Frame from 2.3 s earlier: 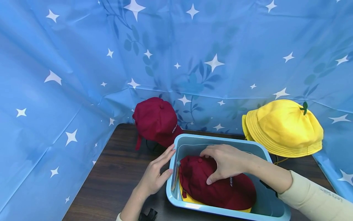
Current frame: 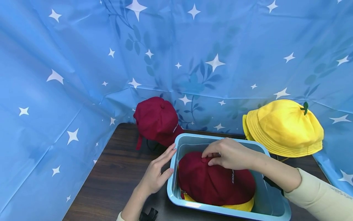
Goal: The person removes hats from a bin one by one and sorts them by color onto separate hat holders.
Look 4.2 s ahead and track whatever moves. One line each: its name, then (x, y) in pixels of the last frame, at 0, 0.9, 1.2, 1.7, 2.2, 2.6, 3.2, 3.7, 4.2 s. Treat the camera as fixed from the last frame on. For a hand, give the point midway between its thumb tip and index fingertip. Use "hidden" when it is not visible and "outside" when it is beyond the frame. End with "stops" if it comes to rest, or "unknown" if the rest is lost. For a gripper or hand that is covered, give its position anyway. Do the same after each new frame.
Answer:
maroon baseball cap: (215, 179) (213, 174) (214, 172) (216, 169) (215, 163) (211, 157) (209, 149) (206, 139) (206, 126)
right hand: (209, 164) (211, 157) (212, 154) (217, 150) (222, 143) (223, 137) (223, 128) (221, 117) (218, 104)

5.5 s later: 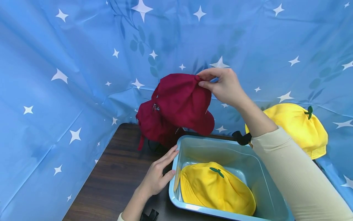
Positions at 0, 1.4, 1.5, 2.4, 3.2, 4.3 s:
maroon baseball cap: (183, 102) (161, 113) (161, 113) (160, 118) stops
right hand: (200, 80) (172, 92) (171, 93) (171, 104) (179, 105) (204, 126)

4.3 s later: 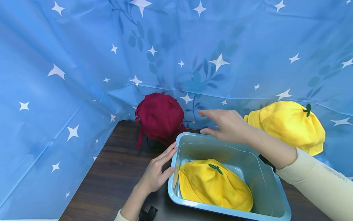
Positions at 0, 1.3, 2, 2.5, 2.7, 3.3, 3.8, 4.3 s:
yellow bucket hat with green sprout: (214, 185) (214, 185) (216, 185) (216, 183) (217, 182) (220, 179) (224, 173) (231, 167)
left hand: (178, 158) (179, 162) (178, 167) stops
right hand: (203, 123) (217, 170) (219, 171) (221, 170) (224, 169) (234, 161) (245, 154) (258, 148)

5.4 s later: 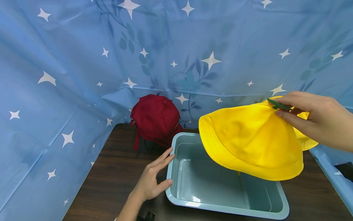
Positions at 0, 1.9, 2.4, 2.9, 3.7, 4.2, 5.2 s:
yellow bucket hat with green sprout: (254, 139) hidden (311, 95) (306, 102) (297, 112) (289, 117) (283, 122)

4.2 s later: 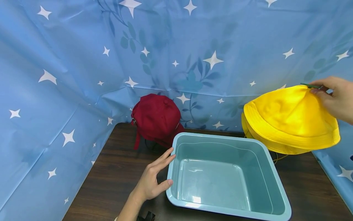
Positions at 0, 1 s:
yellow bucket hat with green sprout: (292, 118) (286, 123)
right hand: (318, 86) (312, 97)

